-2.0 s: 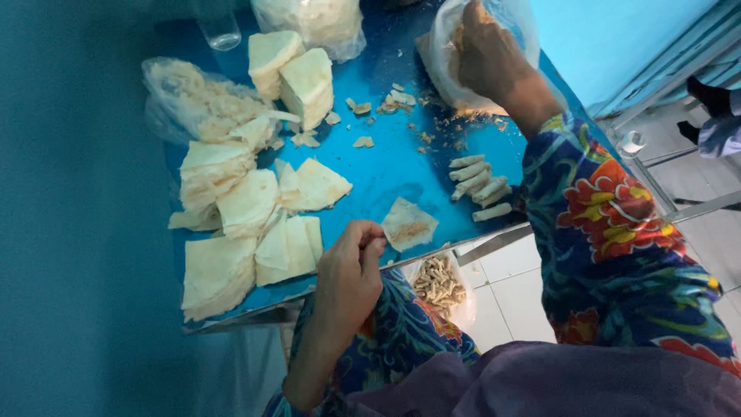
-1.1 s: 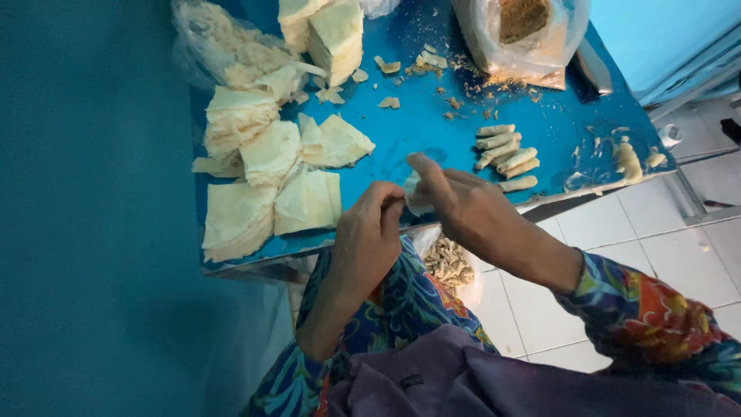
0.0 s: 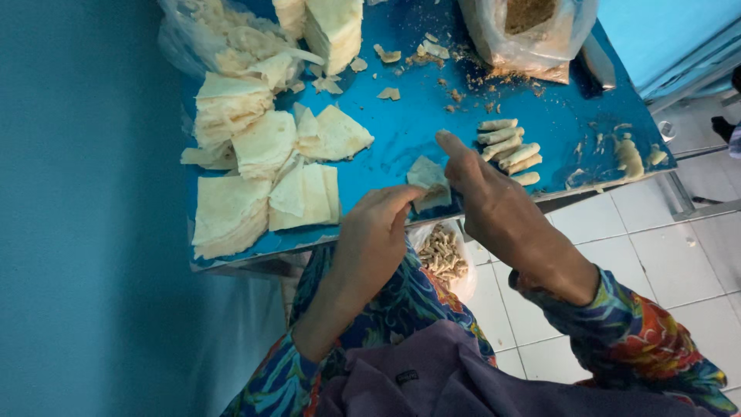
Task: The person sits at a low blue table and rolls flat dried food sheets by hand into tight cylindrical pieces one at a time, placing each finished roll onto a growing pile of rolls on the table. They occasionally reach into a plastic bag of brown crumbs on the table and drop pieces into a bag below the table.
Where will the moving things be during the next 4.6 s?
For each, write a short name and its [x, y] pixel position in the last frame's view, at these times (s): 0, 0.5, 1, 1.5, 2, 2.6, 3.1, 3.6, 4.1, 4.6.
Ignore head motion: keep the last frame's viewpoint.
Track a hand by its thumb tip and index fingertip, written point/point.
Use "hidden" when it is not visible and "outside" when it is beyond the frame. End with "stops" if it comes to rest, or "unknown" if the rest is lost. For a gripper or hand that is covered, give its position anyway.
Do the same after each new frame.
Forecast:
thin pale pastry sheet: [430, 184] [430, 181] [426, 178] [430, 184] [423, 173] [426, 171] [422, 171] [421, 156] hidden hidden
left hand: [407, 206]/[420, 189] [413, 213]/[426, 195] [413, 211]/[425, 191] [411, 193]/[416, 179] [409, 184]/[413, 180] [407, 189]/[408, 181] [407, 211]/[410, 192] [409, 155]/[388, 110] [330, 138]/[330, 154] [324, 111]/[326, 111]
right hand: [468, 192]/[447, 135] [459, 187]/[442, 126] [449, 196]/[443, 125] [427, 191]/[419, 105] [435, 184]/[429, 111] [429, 186]/[430, 121] [444, 196]/[435, 138] [452, 179]/[423, 109] [487, 144]/[523, 84] [497, 137]/[500, 64]

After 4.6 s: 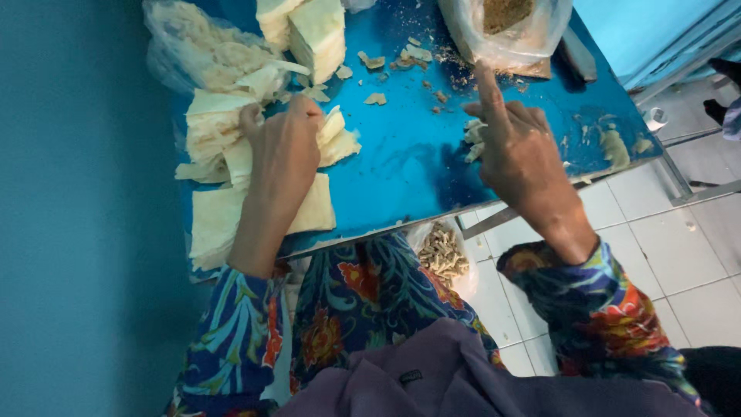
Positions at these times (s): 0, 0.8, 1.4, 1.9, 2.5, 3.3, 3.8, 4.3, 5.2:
thin pale pastry sheet: [329, 123] [330, 117] [391, 136] [411, 186] stops
left hand: [315, 119]/[317, 118] [325, 130]/[319, 99] [382, 138]/[370, 134] [393, 206]/[401, 190] [389, 221]/[396, 202] [400, 225]/[407, 203] [395, 221]/[401, 198] [399, 224]/[393, 204] [388, 228]/[399, 208]
right hand: [486, 134]/[482, 63] [334, 111]/[313, 7] [402, 130]/[392, 39] [521, 184]/[489, 152] [623, 167]/[591, 156] [450, 173]/[432, 158] [539, 72]/[509, 57] outside unknown

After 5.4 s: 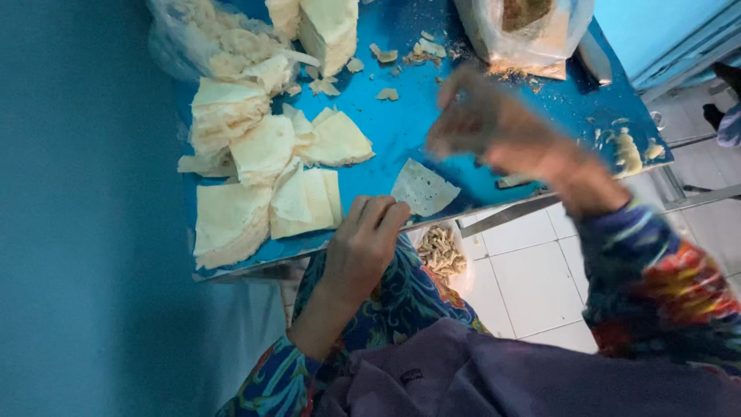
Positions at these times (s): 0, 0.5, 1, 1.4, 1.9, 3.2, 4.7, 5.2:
thin pale pastry sheet: [424, 189] [424, 189] [418, 189] [422, 188] [419, 188] [416, 178] stops
left hand: [393, 219]/[403, 207] [394, 219]/[397, 205] [397, 212]/[398, 207] [404, 221]/[409, 201] [402, 222]/[412, 200] [407, 203]/[410, 188] [389, 197]/[396, 181] [392, 206]/[396, 191]
right hand: [438, 145]/[439, 122] [455, 198]/[431, 169] [462, 200]/[437, 161] [462, 195]/[442, 154] [465, 197]/[439, 153] [426, 186]/[423, 108] [425, 186]/[419, 123] [428, 190]/[420, 127]

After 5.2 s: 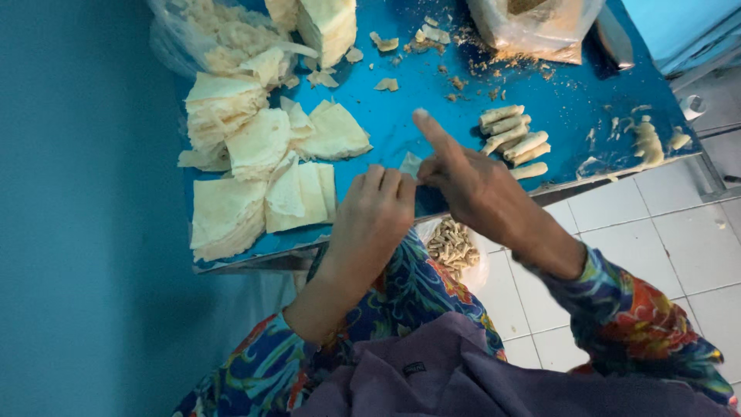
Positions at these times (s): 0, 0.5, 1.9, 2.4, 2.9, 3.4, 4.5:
thin pale pastry sheet: [412, 169] [410, 154] hidden hidden hidden hidden hidden
thin pale pastry sheet: hidden hidden [334, 109] [345, 117] [446, 33] [427, 193] [427, 193]
left hand: [397, 199]/[401, 184] [412, 161]/[390, 110] [339, 105]/[342, 84] [352, 115]/[345, 91] [337, 121]/[336, 86] [404, 229]/[408, 200] [413, 228]/[418, 206]
right hand: [433, 183]/[424, 118] [445, 174]/[416, 120] [347, 109]/[354, 7] [354, 115]/[345, 38] [441, 33]/outside [563, 198]/[547, 165] [461, 192]/[417, 166]

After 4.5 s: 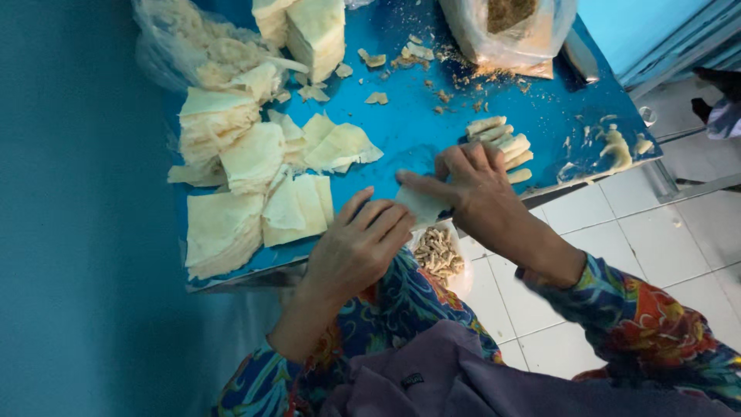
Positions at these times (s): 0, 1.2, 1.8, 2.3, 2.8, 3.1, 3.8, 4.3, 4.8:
left hand: [404, 237]/[408, 215] [412, 225]/[412, 214] [402, 232]/[399, 218] [404, 243]/[400, 226] [401, 232]/[401, 225] [407, 232]/[401, 224] [401, 226]/[405, 225] [414, 226]/[416, 217] [407, 216]/[411, 214]
right hand: [448, 200]/[405, 176] [469, 213]/[439, 190] [516, 20]/outside outside unknown

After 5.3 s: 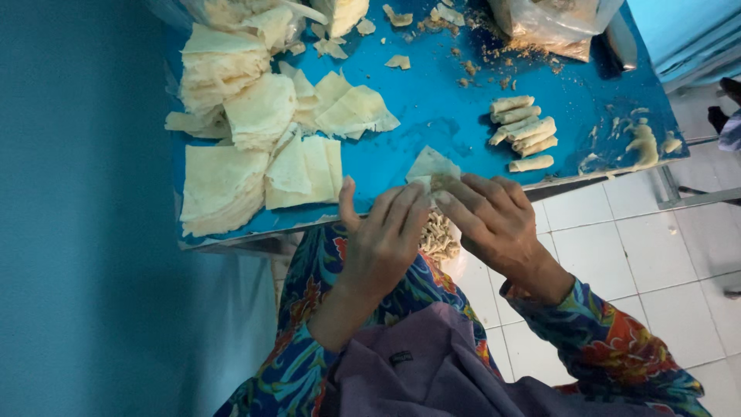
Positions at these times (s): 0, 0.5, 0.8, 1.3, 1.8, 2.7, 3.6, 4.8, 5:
thin pale pastry sheet: [433, 173] [432, 174] [432, 172] [429, 168] [428, 174] [425, 165] [419, 144] hidden hidden
thin pale pastry sheet: hidden hidden hidden hidden hidden hidden [359, 110] [421, 93] [456, 58]
left hand: [420, 209]/[423, 198] [431, 211]/[424, 188] [431, 207]/[430, 189] [421, 181]/[424, 182] [414, 174]/[419, 173] [404, 172]/[406, 166] [365, 142]/[359, 127] [389, 126]/[379, 81] [340, 94]/[337, 55]
right hand: [460, 204]/[446, 194] [461, 191]/[466, 161] [459, 204]/[462, 161] [439, 180]/[440, 92] [439, 178]/[436, 105] [437, 169]/[439, 88] [433, 147]/[432, 76] [445, 83]/[456, 7] [468, 67]/outside

